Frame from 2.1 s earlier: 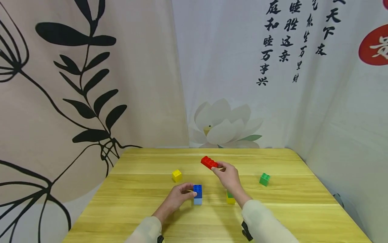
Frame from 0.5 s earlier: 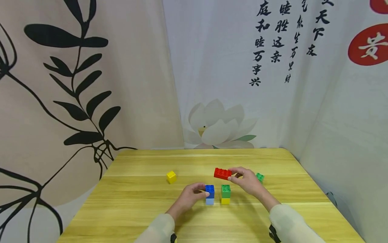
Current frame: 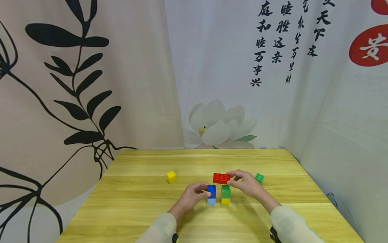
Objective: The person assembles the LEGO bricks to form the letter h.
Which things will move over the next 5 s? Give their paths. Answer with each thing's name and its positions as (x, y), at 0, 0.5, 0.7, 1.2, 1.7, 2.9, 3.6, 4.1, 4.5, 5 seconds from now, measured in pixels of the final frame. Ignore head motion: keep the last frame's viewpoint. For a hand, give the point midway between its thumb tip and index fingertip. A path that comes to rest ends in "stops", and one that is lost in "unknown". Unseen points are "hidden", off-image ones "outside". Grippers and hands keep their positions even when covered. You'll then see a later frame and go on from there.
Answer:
long red brick: (221, 178) (221, 181) (220, 182) (219, 184) stops
right hand: (223, 178) (222, 180) (221, 181) (220, 183) stops

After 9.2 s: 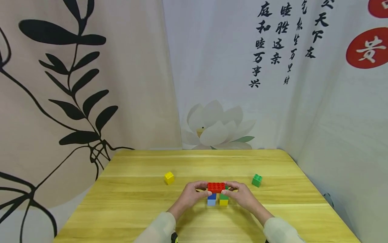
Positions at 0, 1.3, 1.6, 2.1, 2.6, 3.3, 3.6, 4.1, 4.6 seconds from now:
right hand: (219, 187) (228, 177) (237, 170) (250, 166) (256, 167) (261, 174) (259, 177) (257, 178) (256, 179)

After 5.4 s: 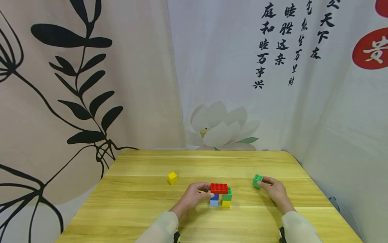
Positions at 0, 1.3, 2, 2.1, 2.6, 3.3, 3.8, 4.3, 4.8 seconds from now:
small green brick: (258, 182) (237, 176) (227, 175) (226, 175) (219, 178) (215, 182) stops
right hand: (256, 179) (235, 174) (225, 173) (223, 173) (216, 176) (213, 180) stops

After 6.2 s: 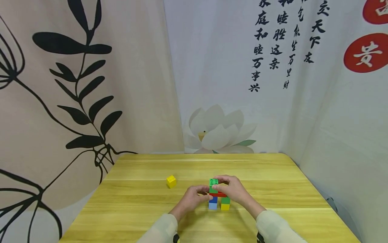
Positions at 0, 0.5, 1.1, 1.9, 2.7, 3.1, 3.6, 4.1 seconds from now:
right hand: (209, 182) (209, 182) (210, 182) (221, 183) (225, 192) stops

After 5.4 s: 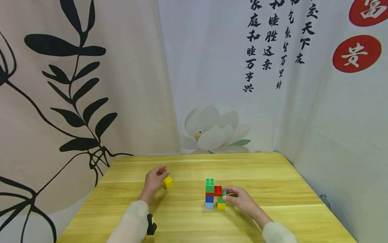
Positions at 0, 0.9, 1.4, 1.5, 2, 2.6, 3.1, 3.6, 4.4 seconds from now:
small yellow brick: (168, 183) (168, 182) (168, 182) (168, 182) (168, 182) (167, 176) (178, 169) (186, 165) (198, 166)
left hand: (164, 169) (160, 179) (161, 180) (162, 180) (162, 181) (162, 175) (173, 167) (181, 163) (193, 165)

